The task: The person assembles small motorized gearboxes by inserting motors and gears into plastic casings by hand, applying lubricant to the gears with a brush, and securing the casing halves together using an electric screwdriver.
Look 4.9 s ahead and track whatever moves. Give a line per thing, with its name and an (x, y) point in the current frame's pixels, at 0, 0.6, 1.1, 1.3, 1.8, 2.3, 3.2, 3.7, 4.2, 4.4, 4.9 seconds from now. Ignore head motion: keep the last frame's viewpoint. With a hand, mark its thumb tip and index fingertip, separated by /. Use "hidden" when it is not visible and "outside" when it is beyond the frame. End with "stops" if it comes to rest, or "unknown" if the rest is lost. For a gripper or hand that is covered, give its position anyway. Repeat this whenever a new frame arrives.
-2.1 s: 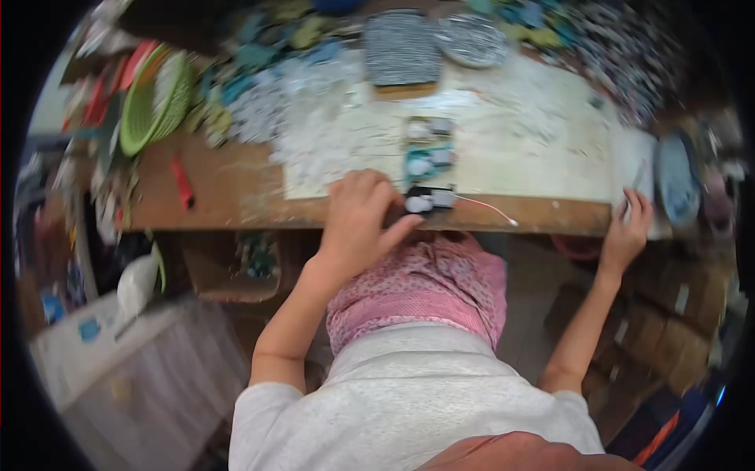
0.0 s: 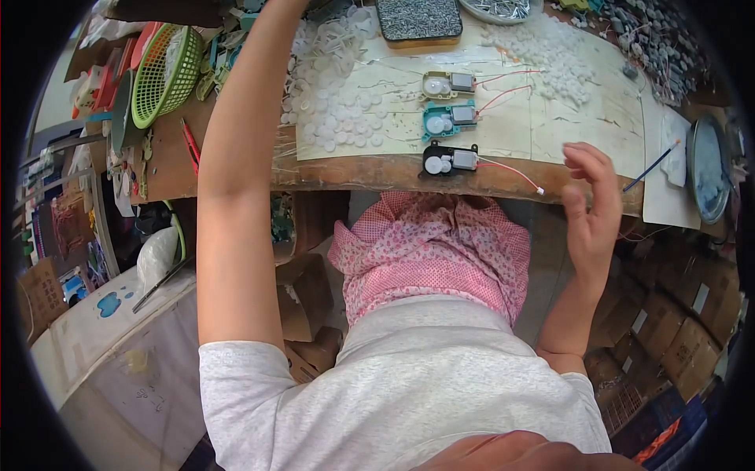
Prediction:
black gearbox base with motor: (449, 159) (448, 159) (466, 173) (463, 172) (456, 170) (446, 164) stops
gray-green gearbox cover: hidden (314, 64) (468, 165) (468, 164) (455, 162) (447, 158) stops
olive gearbox cover: hidden (286, 29) (429, 147) (434, 146) (415, 166) (405, 209) (379, 172) (415, 84) (461, 101) (452, 113) (451, 114)
left hand: outside (310, 29)/(321, 10) (463, 152)/(469, 136) (466, 154)/(463, 137) (428, 167)/(434, 141) (402, 192)/(433, 165) (406, 179)/(409, 144) (424, 96)/(440, 61) (463, 119)/(451, 80) (459, 128)/(443, 89) (425, 143)/(440, 122)
right hand: (547, 192)/(564, 150) (493, 161)/(492, 139) (499, 160)/(490, 148) (500, 167)/(490, 149) (481, 176)/(479, 143) (472, 173)/(470, 143) (509, 154)/(499, 118) (499, 122)/(500, 100) (478, 111)/(484, 94) (480, 128)/(478, 94) (484, 124)/(476, 98)

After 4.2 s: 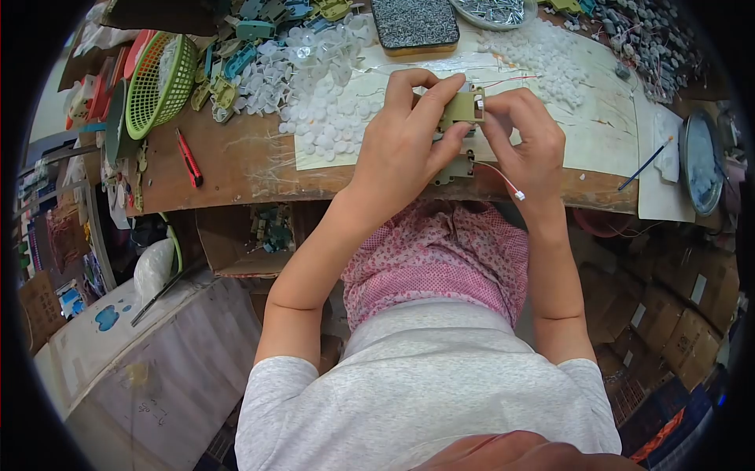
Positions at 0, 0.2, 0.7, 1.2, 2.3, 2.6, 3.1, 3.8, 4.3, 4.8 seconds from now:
teal gearbox base with motor: (460, 121) (449, 125) (449, 126) (444, 127) stops
olive gearbox base with motor: (462, 87) (462, 87) (462, 87) (462, 87) (440, 90) (441, 89) (456, 93) (446, 92) stops
olive gearbox cover: (460, 108) (452, 120) (450, 121) (444, 124) stops
olive gearbox cover: hidden hidden hidden hidden (310, 14) (409, 26) (459, 65) (449, 80) stops
left hand: (464, 126)/(452, 88) (460, 135)/(444, 97) (426, 151)/(440, 129) (401, 160)/(430, 138) (320, 8)/outside (417, 41)/(411, 28) (431, 80)/(436, 60) (409, 90)/(435, 64) (402, 114)/(435, 88) (406, 122)/(437, 94)
right hand: (478, 118)/(484, 102) (481, 135)/(478, 102) (483, 130)/(475, 105) (475, 138)/(468, 111) (483, 78)/(475, 77) (469, 80)/(468, 77) (481, 75)/(473, 85) (477, 98)/(476, 70) (475, 99)/(469, 73) (469, 105)/(473, 80)

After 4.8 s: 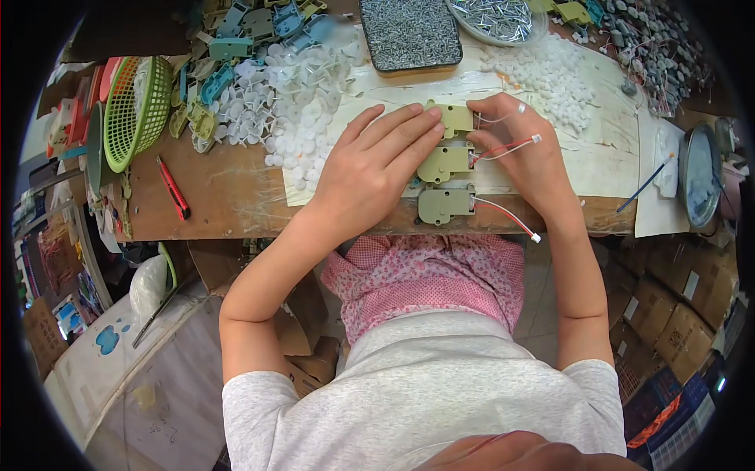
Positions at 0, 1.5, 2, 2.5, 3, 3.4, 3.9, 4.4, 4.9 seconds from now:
left hand: (404, 157)/(438, 127) (415, 37)/(412, 34) (443, 139)/(434, 127) (422, 151)/(425, 143) (403, 32)/(397, 28) (408, 41)/(407, 29) (397, 56)/(401, 42) (401, 84)/(404, 76) (406, 152)/(404, 142)
right hand: (472, 136)/(477, 109) (459, 59)/(457, 50) (455, 100)/(454, 91) (442, 35)/(444, 32) (450, 69)/(447, 59) (453, 155)/(455, 143) (449, 49)/(452, 41) (448, 80)/(443, 67) (448, 187)/(449, 178)

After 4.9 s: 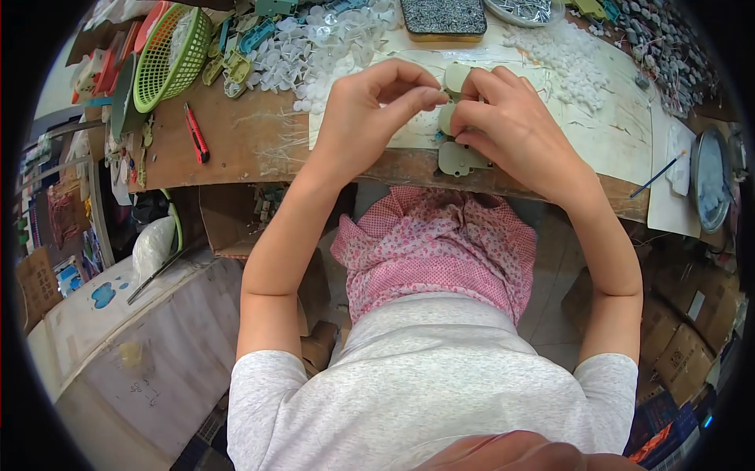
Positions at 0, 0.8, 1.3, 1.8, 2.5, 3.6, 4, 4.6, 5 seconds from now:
blue electric screwdriver: hidden hidden hidden (458, 28) (531, 7) (569, 5) (603, 28) (601, 51) (623, 96)
left hand: (432, 93)/(431, 87) (461, 149)/(461, 140) (444, 150)/(453, 143) (456, 180)/(455, 174) (452, 87)/(456, 60) (457, 90)/(457, 59) (446, 129)/(452, 96) (455, 126)/(455, 95) (447, 167)/(449, 124)
right hand: (469, 135)/(470, 124) (493, 89)/(507, 74) (472, 23)/outside unknown

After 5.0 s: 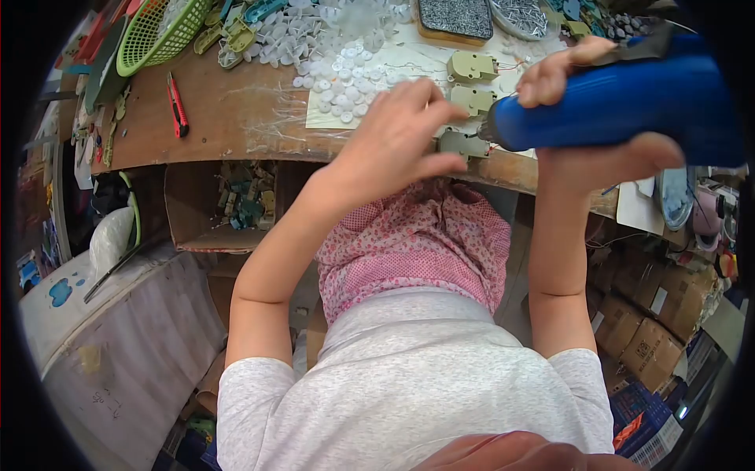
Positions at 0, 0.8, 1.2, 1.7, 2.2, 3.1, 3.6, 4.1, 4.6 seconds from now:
teal gearbox base with motor: (473, 105) (473, 105) (404, 140) (305, 202) hidden hidden hidden hidden hidden
olive gearbox base with motor: (473, 71) (473, 71) (415, 110) (327, 181) hidden hidden hidden hidden hidden
olive gearbox cover: (472, 66) (472, 66) (415, 103) (329, 172) hidden hidden hidden hidden hidden
blue electric screwdriver: (613, 104) (589, 80) (677, 90) hidden hidden outside stops
left hand: (452, 153)/(460, 113) (448, 167)/(452, 133) (509, 112)/(510, 58) (280, 176)/(275, 207) (229, 214)/(226, 215) (351, 210)/(346, 203) (396, 188)/(398, 179) (374, 180)/(380, 171) (385, 160)/(394, 144)
right hand: (679, 207)/(582, 55) (670, 170)/(518, 41) unknown

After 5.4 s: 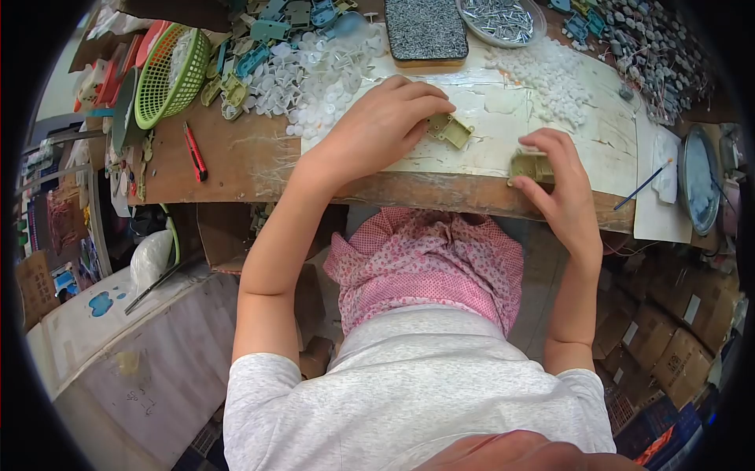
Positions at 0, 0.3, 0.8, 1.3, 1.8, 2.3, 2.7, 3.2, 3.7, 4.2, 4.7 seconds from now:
empty olive casing half: (449, 128) (445, 127) (455, 108) (455, 108) (455, 108) (440, 108) (454, 108) stops
empty olive casing half: (532, 167) (531, 174) (454, 154) (454, 154) (454, 154) (454, 154) (463, 158) (462, 156) stops
left hand: (427, 122)/(442, 104) (431, 136)/(444, 110) (449, 103)/(456, 78) (490, 9)/(484, 5) (448, 67)/(448, 63) (399, 90)/(404, 83) (442, 154)/(440, 145) (439, 155)/(439, 151) (436, 166)/(442, 154) (447, 109)/(452, 93) (457, 42)/(463, 35)
right hand: (521, 183)/(528, 141) (541, 194)/(538, 154) (510, 113)/(509, 95) (513, 18)/(514, 10) (483, 81)/(484, 71) (457, 107)/(456, 97) (481, 155)/(478, 135) (484, 169)/(475, 141) (567, 107)/(569, 89) (600, 60)/(605, 45) (529, 39)/(518, 24)

